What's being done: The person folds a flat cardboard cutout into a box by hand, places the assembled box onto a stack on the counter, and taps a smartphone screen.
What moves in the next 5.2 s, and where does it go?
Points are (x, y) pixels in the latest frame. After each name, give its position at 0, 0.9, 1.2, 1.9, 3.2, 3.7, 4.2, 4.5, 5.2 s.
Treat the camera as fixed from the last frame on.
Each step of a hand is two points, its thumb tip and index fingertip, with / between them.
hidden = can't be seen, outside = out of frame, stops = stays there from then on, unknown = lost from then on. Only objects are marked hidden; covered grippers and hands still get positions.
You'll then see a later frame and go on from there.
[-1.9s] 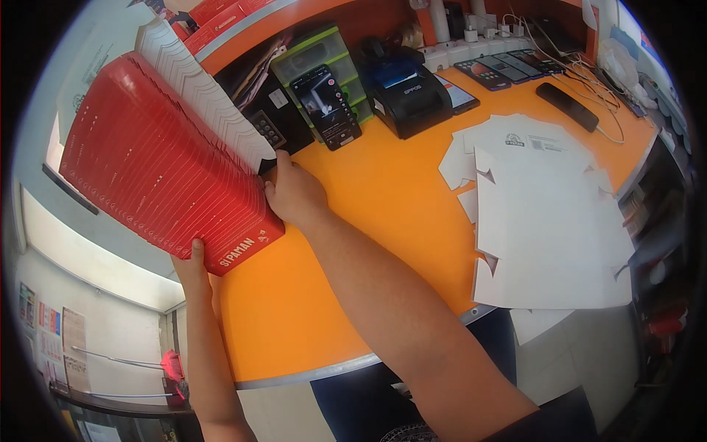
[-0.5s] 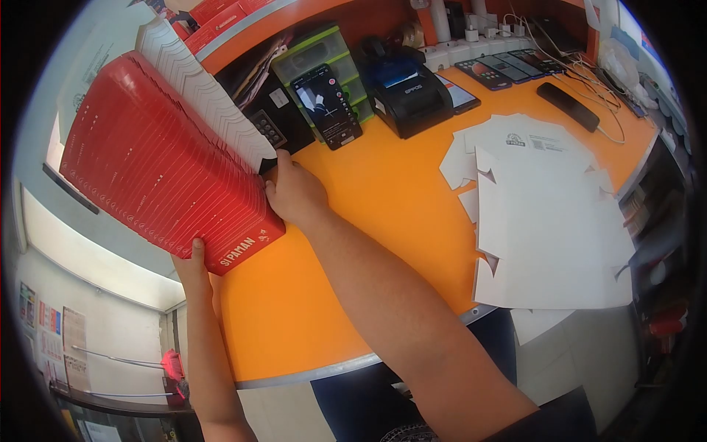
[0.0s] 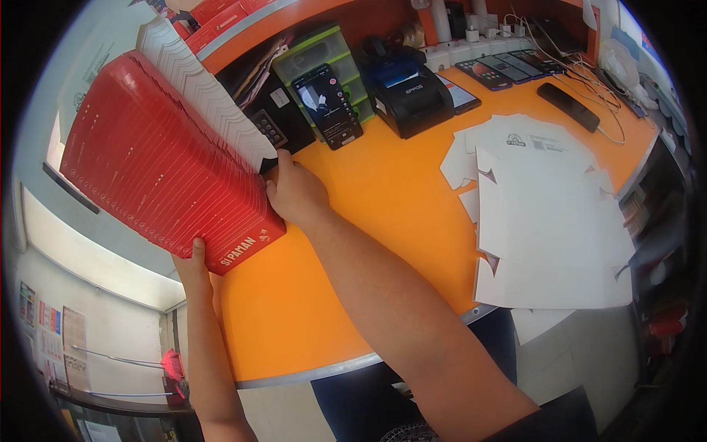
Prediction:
right hand: (272, 184)/(284, 156) (272, 183)/(284, 156) (272, 184)/(284, 157) (272, 184)/(284, 156) (272, 183)/(284, 155) (272, 183)/(284, 157) (272, 184)/(284, 156) (272, 183)/(285, 156) (259, 178)/(270, 145)

